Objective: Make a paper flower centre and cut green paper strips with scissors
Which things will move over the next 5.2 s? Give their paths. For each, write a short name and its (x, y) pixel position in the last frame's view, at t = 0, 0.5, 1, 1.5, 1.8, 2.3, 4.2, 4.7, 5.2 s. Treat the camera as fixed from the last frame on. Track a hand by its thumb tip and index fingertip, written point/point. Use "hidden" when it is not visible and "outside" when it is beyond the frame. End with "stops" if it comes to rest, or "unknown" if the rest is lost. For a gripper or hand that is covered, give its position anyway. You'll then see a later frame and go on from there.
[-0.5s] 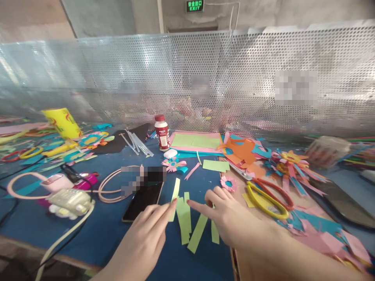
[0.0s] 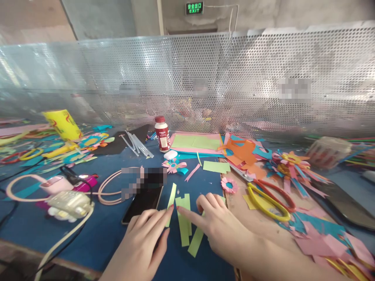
layered paper flower with yellow centre and ribbon tails: (291, 162) (291, 162) (291, 162) (291, 162) (291, 162) (291, 162) (293, 159) (298, 152) (291, 151)
light green paper strip: (171, 205) (176, 212) (176, 215) (176, 214) (176, 214) (175, 214) (168, 211) (168, 211) hidden
light green paper strip: (183, 222) (185, 221) (185, 221) (185, 221) (184, 221) (181, 220) (174, 217) (174, 217) hidden
light green paper strip: (197, 236) (197, 236) (199, 230) (197, 229) (197, 229) (197, 229) (210, 232) stops
light green paper strip: (216, 221) (216, 219) (216, 217) (210, 214) (211, 215) (210, 215) (227, 228) stops
left hand: (165, 232)/(177, 206) (169, 245)/(181, 213) (172, 244)/(181, 220) (176, 256)/(187, 228) (177, 253)/(195, 229) (175, 251)/(192, 230) unknown
right hand: (204, 222)/(180, 209) (207, 228)/(176, 205) (213, 247)/(201, 229) (206, 249)/(199, 228) (206, 249)/(199, 227) (206, 249)/(198, 228) (293, 163)/(299, 163) (303, 155)/(302, 152) (285, 158)/(284, 155)

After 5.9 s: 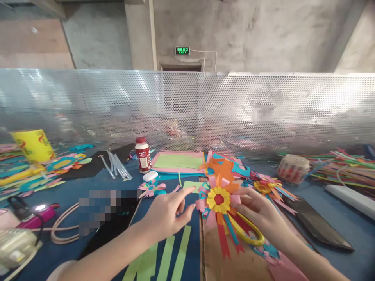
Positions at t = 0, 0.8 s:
layered paper flower with yellow centre and ribbon tails: (219, 201) (211, 224)
left hand: (192, 207)/(198, 192) (206, 241)/(215, 205)
right hand: (235, 203)/(233, 201) (225, 225)/(221, 219)

